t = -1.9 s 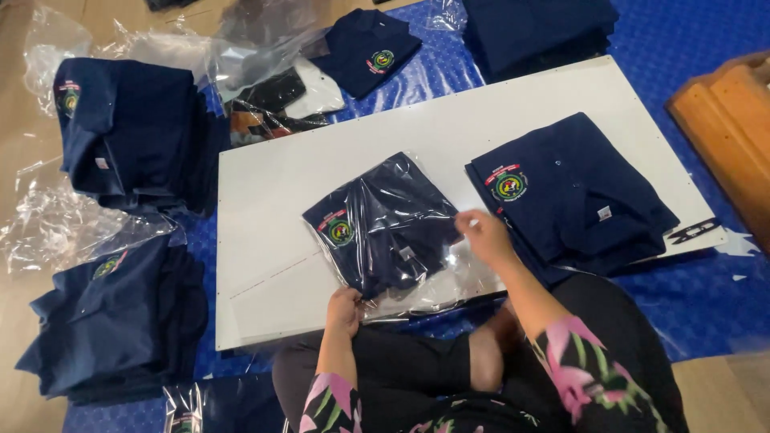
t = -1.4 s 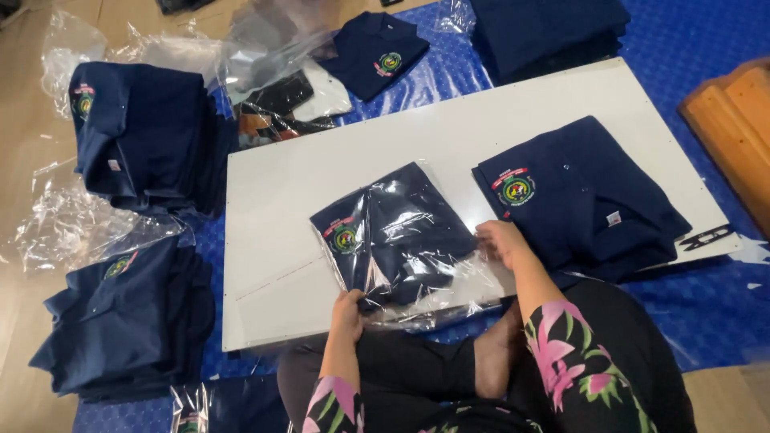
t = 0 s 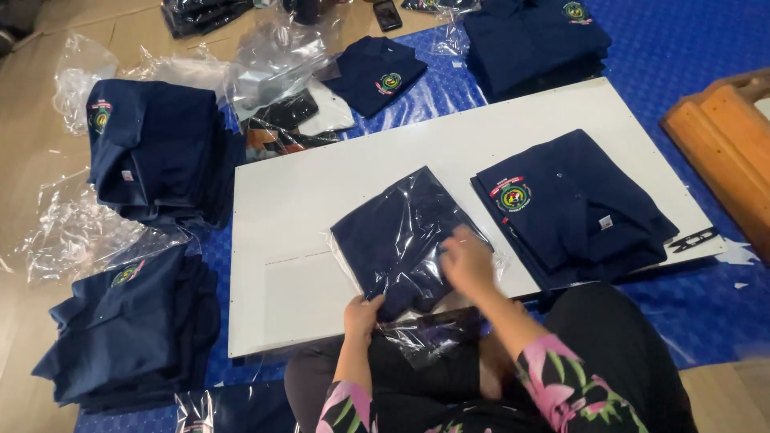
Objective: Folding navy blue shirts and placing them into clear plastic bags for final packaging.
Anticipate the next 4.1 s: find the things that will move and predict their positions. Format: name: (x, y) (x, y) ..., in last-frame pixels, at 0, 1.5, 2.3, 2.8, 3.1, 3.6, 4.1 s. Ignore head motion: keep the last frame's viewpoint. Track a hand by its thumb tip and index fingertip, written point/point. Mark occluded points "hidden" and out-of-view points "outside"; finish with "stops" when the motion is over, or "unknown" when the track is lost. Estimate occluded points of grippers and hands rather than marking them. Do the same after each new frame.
navy shirt in clear plastic bag: (407, 247) (413, 230) (398, 217) (402, 219) stops
left hand: (388, 295)/(367, 296) (370, 310)/(358, 301) (423, 262)/(408, 243) (424, 281)/(404, 246) (364, 289)/(350, 270) (375, 316)/(364, 303) (389, 331)/(387, 324)
right hand: (445, 255)/(444, 247) (498, 253)/(504, 255) (473, 223)/(473, 218) (505, 248)/(506, 227) (513, 262)/(506, 266) (515, 248)/(513, 248) (384, 332)/(387, 326)

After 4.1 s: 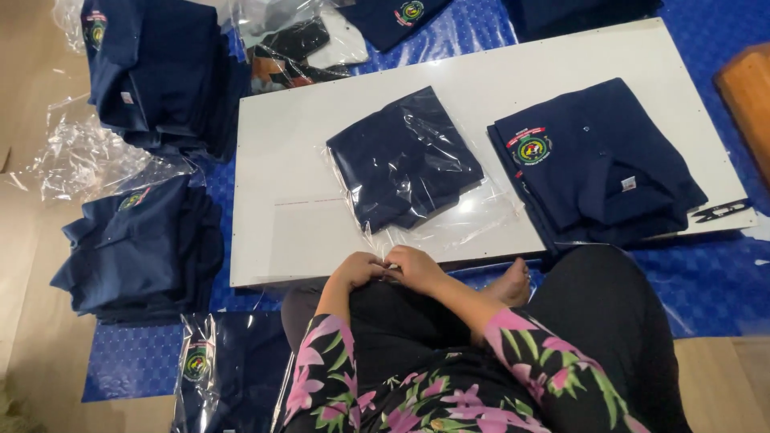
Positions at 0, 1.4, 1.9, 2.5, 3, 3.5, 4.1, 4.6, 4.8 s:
thin clear adhesive backing strip: hidden hidden (639, 210) (581, 146) stops
left hand: (387, 273)/(387, 267) (385, 271)/(378, 253) (378, 271)/(372, 248) (377, 257)/(393, 233) (342, 258)/(354, 238) (346, 256)/(351, 247) stops
right hand: (383, 273)/(386, 268) (458, 248)/(457, 250) (735, 220)/(742, 222) (512, 194)/(491, 183) (494, 222)/(476, 203) (483, 221)/(481, 218) (491, 201)/(493, 207) (487, 211)/(492, 216) (488, 211)/(491, 215)

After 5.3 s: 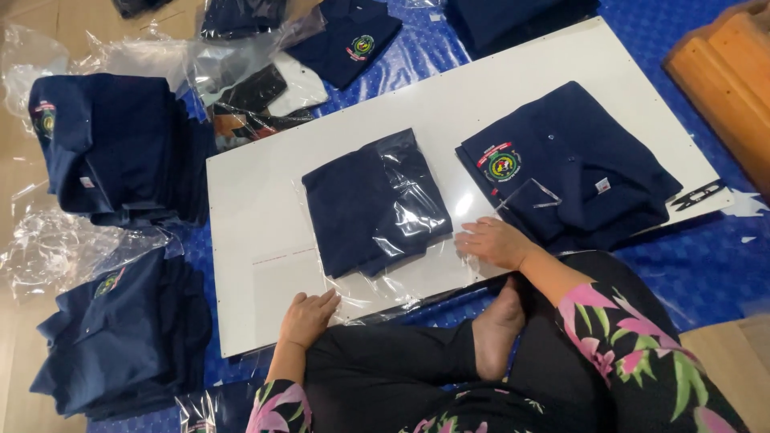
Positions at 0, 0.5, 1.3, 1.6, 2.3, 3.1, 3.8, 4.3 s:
navy shirt in clear plastic bag: (377, 209) (377, 208) (378, 211) (378, 214) (377, 213) (380, 217) (357, 177) (363, 228)
left hand: (334, 306)/(339, 298) (329, 294)/(334, 291) (317, 286)/(325, 292) (318, 285)/(322, 292) (324, 280)/(322, 288) (425, 290)/(402, 247) (335, 221)/(333, 214) (333, 266)/(339, 262)
right hand: (471, 248)/(460, 246) (472, 234)/(468, 236) (467, 221)/(466, 228) (470, 223)/(471, 230) (465, 225)/(469, 235) (452, 231)/(464, 237) (451, 219)/(441, 213) (449, 227)/(453, 227)

